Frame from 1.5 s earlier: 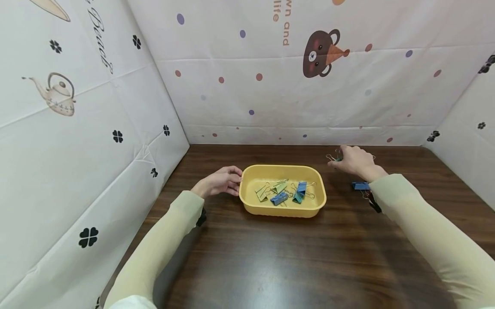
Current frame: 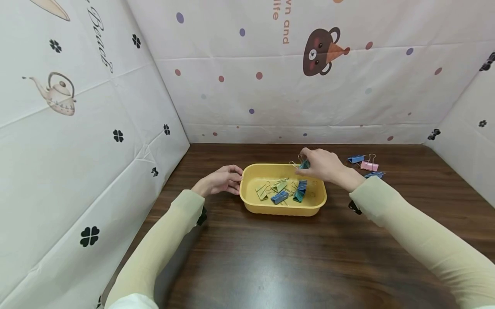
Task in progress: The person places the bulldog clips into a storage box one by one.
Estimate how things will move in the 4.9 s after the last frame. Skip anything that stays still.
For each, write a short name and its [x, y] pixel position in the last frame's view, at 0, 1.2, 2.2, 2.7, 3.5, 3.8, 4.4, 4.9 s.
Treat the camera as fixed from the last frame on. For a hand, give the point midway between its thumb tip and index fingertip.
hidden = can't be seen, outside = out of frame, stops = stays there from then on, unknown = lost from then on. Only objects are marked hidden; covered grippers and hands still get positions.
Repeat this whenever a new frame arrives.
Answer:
teal bulldog clip: [305, 165] [304, 200] stops
blue bulldog clip: [374, 175] [374, 175] [369, 177] [369, 177] [351, 158] [339, 155] [316, 154] [301, 160]
right hand: [301, 166] [317, 158] [376, 175] [377, 174] [355, 156] [343, 152] [317, 151] [301, 158]

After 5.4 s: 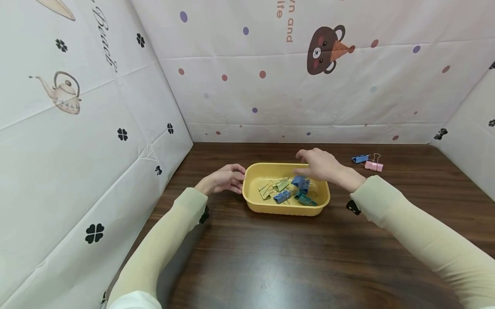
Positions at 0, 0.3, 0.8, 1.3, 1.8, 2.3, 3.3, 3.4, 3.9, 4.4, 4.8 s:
blue bulldog clip: [367, 185] [367, 185] [367, 185] [367, 185] [368, 186] [365, 181] [326, 156] [322, 156] [306, 158] [296, 167] [292, 182]
right hand: [298, 165] [315, 155] [356, 165] [363, 178] [366, 179] [362, 174] [330, 156] [326, 154] [308, 158] [296, 168] [302, 161]

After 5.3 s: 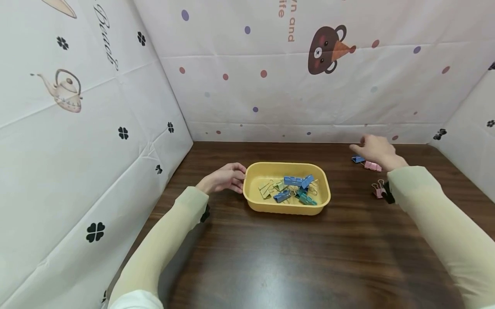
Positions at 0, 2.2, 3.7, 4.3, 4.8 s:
pink bulldog clip: [373, 167] [370, 170] [377, 163] [366, 148] [345, 141]
right hand: [358, 146] [386, 166] [383, 159] [369, 147] [348, 142]

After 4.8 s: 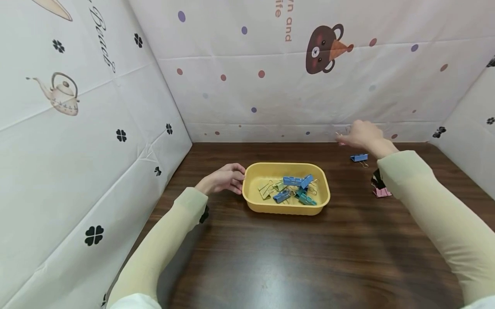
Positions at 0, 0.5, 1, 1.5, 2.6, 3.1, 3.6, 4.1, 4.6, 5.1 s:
pink bulldog clip: [343, 140] [315, 146] [295, 160] [284, 171] [272, 194] stops
blue bulldog clip: [359, 158] [359, 158] [359, 158] [359, 158] [359, 158] [356, 157] [356, 160] [358, 168] stops
right hand: [347, 141] [316, 141] [294, 154] [280, 167] [349, 143] [361, 154] [366, 164] [367, 168] [364, 167] [364, 163]

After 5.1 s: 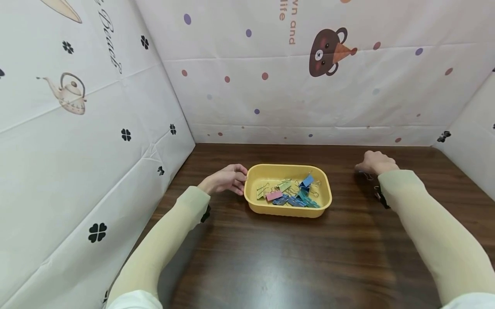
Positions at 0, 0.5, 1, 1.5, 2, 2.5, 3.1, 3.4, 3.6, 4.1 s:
blue bulldog clip: [361, 171] [349, 163] [337, 155] [323, 146] [309, 152] [302, 162] [296, 173] [288, 194] stops

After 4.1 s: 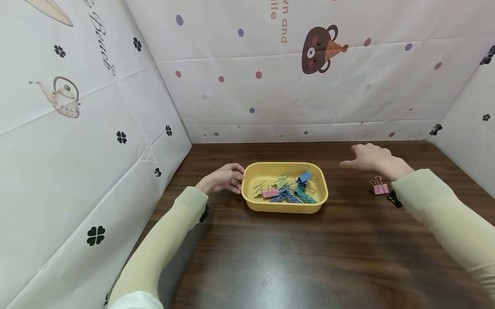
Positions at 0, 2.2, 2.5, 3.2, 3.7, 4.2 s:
pink bulldog clip: [381, 189] [361, 167] [352, 159] [321, 154] [303, 157] hidden
right hand: [349, 158] [362, 168] [355, 160] [322, 145] [302, 148] unknown

